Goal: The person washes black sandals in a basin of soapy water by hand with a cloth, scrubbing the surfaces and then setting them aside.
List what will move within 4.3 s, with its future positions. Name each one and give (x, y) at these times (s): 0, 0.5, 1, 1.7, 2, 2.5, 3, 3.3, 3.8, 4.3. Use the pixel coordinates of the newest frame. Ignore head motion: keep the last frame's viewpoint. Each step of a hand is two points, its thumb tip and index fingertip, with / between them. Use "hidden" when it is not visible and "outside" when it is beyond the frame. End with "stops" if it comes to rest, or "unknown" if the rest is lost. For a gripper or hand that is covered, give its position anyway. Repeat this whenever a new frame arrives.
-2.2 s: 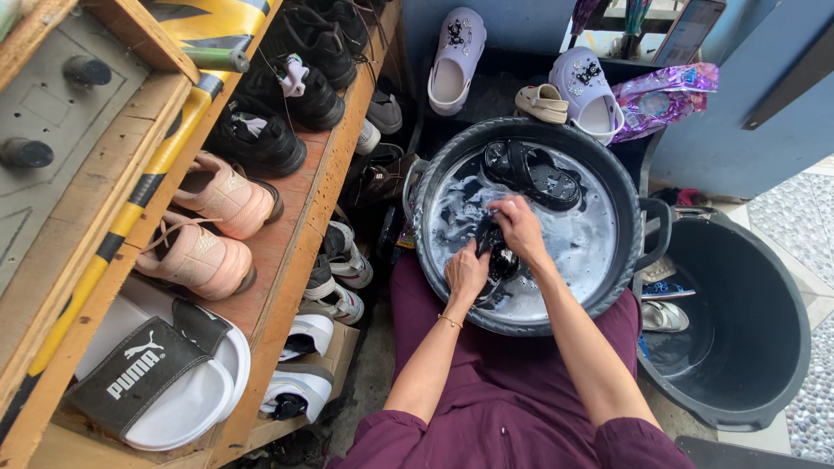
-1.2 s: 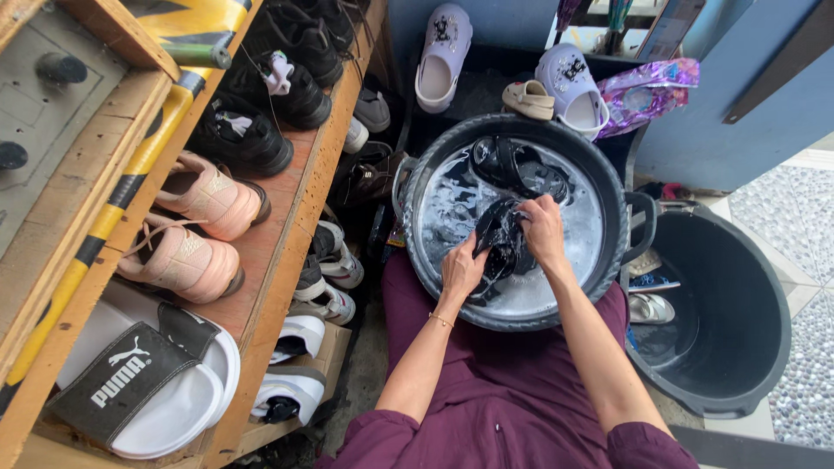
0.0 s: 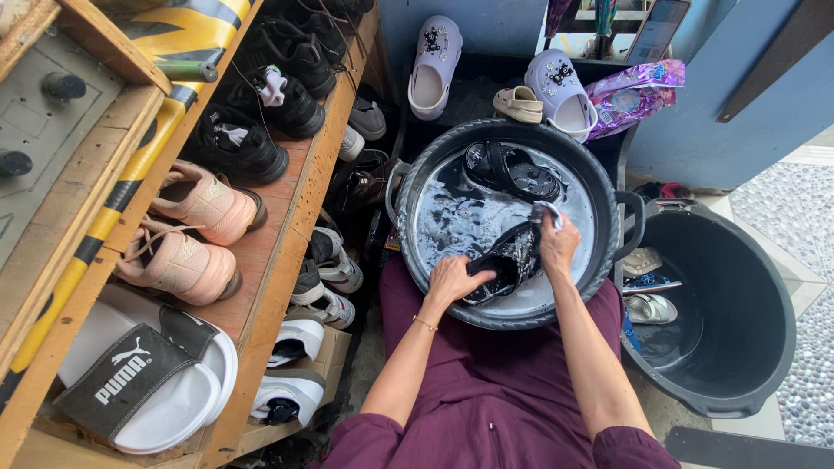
black sandal: (506, 259) (498, 253) (499, 251) (504, 256) (497, 251) (504, 260) (478, 254) stops
small pale washing cloth: (547, 215) (539, 229) (546, 225) (556, 224) (542, 226) (559, 229) (490, 228) (482, 235) (493, 223) (492, 229)
left hand: (491, 275)/(466, 265) (476, 259)/(462, 254) (473, 259)/(462, 252) (478, 266)/(466, 253) (477, 263)/(460, 247) (486, 278)/(471, 255) (478, 268)/(460, 248) (478, 266)/(459, 248) stops
right hand: (543, 212)/(547, 215) (529, 242)/(531, 212) (538, 233)/(540, 212) (554, 220)/(556, 217) (538, 223)/(535, 211) (551, 216)/(550, 224) (478, 239)/(480, 233) (472, 243)/(470, 235) (487, 228)/(486, 216) (494, 234)/(490, 221)

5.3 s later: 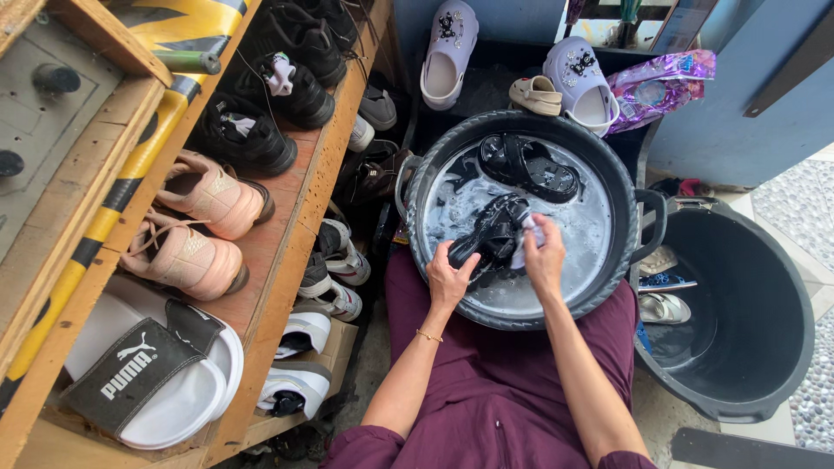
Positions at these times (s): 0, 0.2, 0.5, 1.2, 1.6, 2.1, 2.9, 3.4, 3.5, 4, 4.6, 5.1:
small pale washing cloth: (528, 236) (516, 243) (525, 236) (549, 222) (549, 215) (551, 221) (553, 229) (548, 223) (552, 221) (500, 234) (493, 243) (483, 227)
right hand: (529, 229)/(532, 216) (525, 234)/(525, 223) (530, 231)/(532, 219) (547, 219)/(552, 213) (532, 222)/(540, 197) (543, 224)/(548, 205) (538, 231)/(546, 214) (539, 226)/(548, 210) (540, 226)/(547, 214) (493, 237)/(509, 219) (470, 264)/(477, 256) (481, 231)/(481, 218)

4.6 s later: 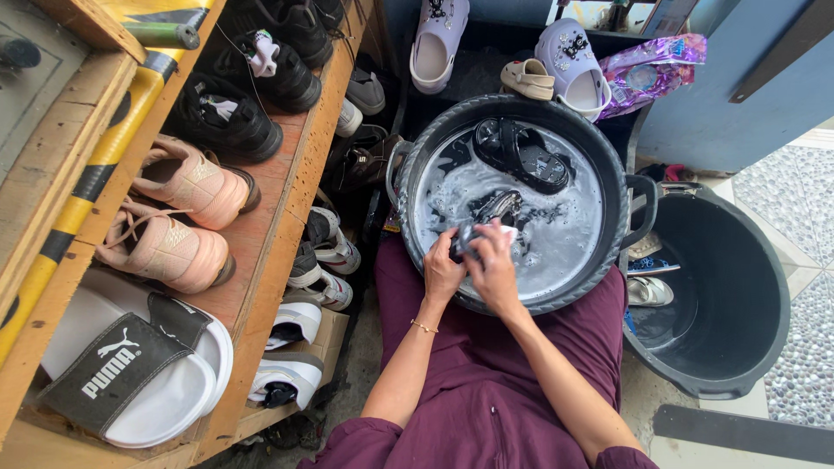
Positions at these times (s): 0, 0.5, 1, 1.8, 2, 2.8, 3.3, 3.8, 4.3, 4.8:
black sandal: (487, 219) (480, 221) (480, 233) (483, 220) (478, 229) (484, 240) (485, 219) (491, 214) (481, 205) (476, 208)
small pale washing cloth: (487, 234) (478, 218) (496, 207) (498, 221) (485, 220) (515, 207) (512, 210) (489, 217) (483, 207) (482, 202)
left hand: (467, 247)/(455, 227) (470, 248)/(455, 228) (479, 252)/(456, 231) (475, 250)/(455, 231) (477, 253)/(455, 233) (468, 240)/(456, 236) (462, 239)/(462, 232) (479, 250)/(478, 240) (474, 246)/(471, 236) (473, 248)/(472, 235)
right hand: (465, 256)/(472, 248) (475, 223)/(475, 210) (495, 206)/(496, 198) (476, 233)/(472, 223) (489, 227)/(484, 215) (521, 205)/(519, 196) (513, 226)/(523, 218) (492, 240)/(492, 220) (475, 240)/(477, 222) (476, 224)/(476, 204)

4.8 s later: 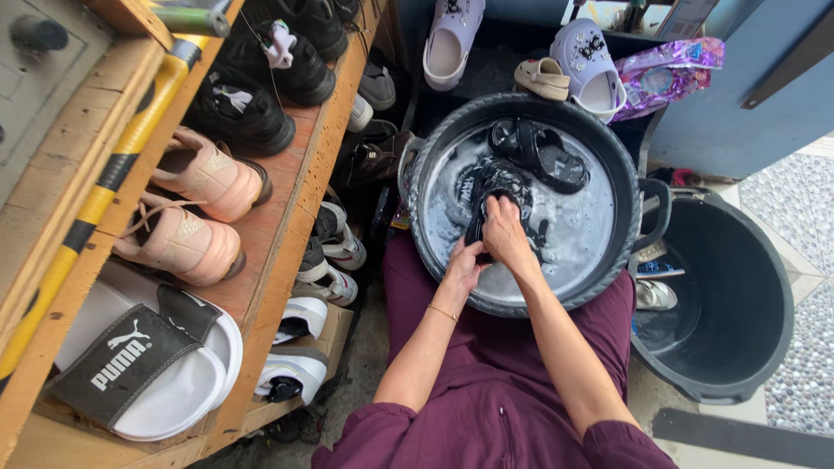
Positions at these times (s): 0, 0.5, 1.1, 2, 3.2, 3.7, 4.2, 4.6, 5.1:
black sandal: (490, 203) (493, 197) (491, 199) (494, 199) (499, 195) (495, 205) (498, 208) (499, 208) (526, 231)
small pale washing cloth: (498, 198) (498, 198) (497, 190) (501, 196) (501, 198) (492, 231) (502, 237) (491, 244) (587, 205)
left hand: (486, 244)/(484, 231) (486, 239)/(484, 226) (488, 241)/(484, 228) (487, 243)/(481, 227) (488, 245)/(482, 226) (476, 239)/(469, 218) (478, 231)/(478, 220) (474, 228)/(478, 221) (487, 239)/(492, 223)
right hand: (490, 220)/(492, 199) (488, 221)/(489, 206) (492, 204)/(490, 196) (496, 218)/(493, 197) (497, 223)/(496, 202) (494, 249)/(495, 230) (496, 239)/(509, 228) (492, 253)/(499, 240) (584, 205)/(575, 191)

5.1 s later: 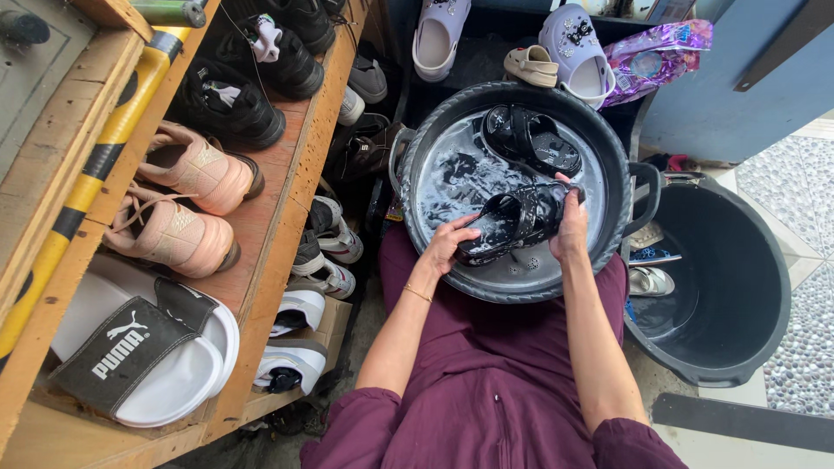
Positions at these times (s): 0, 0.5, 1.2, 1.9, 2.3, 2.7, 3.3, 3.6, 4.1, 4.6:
black sandal: (513, 221) (506, 223) (500, 223) (495, 210) (498, 207) (518, 190) (535, 197) (543, 177) stops
small pale washing cloth: (573, 194) (566, 201) (541, 206) (523, 185) (547, 191) (581, 194) (589, 193) (603, 194) stops
left hand: (474, 231)/(480, 215) (463, 213)/(461, 208) (487, 239)/(476, 208) (482, 233)/(464, 211) (470, 223)/(462, 209) (479, 178)/(466, 169) (484, 192)/(476, 187) (480, 143)/(467, 152) (487, 229)/(477, 203) (525, 202)/(524, 243)
right hand: (570, 193)/(561, 180) (570, 192)/(558, 199) (548, 211)/(550, 190) (517, 190)/(523, 168) (546, 197)/(548, 176) (559, 195)/(575, 180) (574, 194)/(599, 186) (583, 189)/(608, 186) stops

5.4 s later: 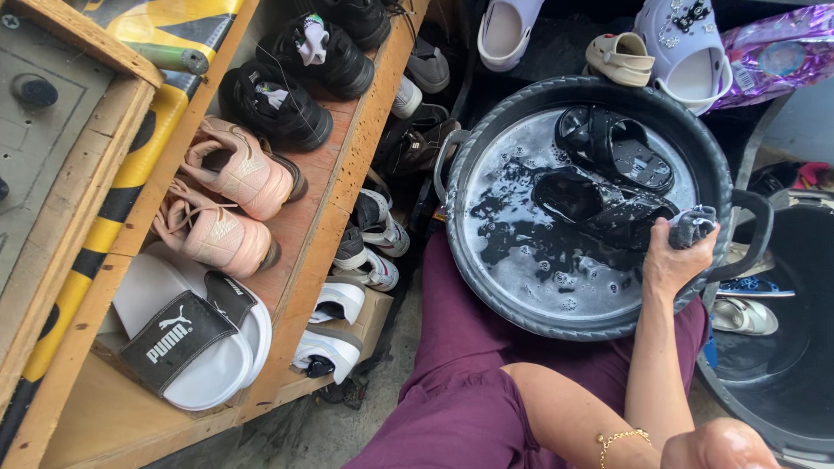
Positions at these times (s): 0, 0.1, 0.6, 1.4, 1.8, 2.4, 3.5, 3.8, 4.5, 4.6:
black sandal: (602, 208) (602, 208) (602, 208) (594, 225) (572, 224) (576, 207) (547, 234) (544, 219) (548, 229) (548, 224)
small pale washing cloth: (691, 227) (689, 226) (690, 221) (651, 221) (622, 212) (584, 214) (570, 204) (515, 238) (522, 243) (518, 237)
left hand: outside outside (757, 436)/(756, 441) (587, 233)/(565, 190) (568, 237)/(538, 223) (555, 235)/(543, 217) (533, 269)/(524, 231) (523, 253)/(516, 239) stops
right hand: (661, 224)/(685, 221) (660, 224)/(684, 222) (661, 226)/(684, 220) (649, 219)/(666, 213) (610, 223)/(633, 197) (562, 228)/(579, 198) (558, 202)/(564, 193) (516, 248)/(515, 238) (525, 253)/(516, 238) (528, 254)/(512, 237)

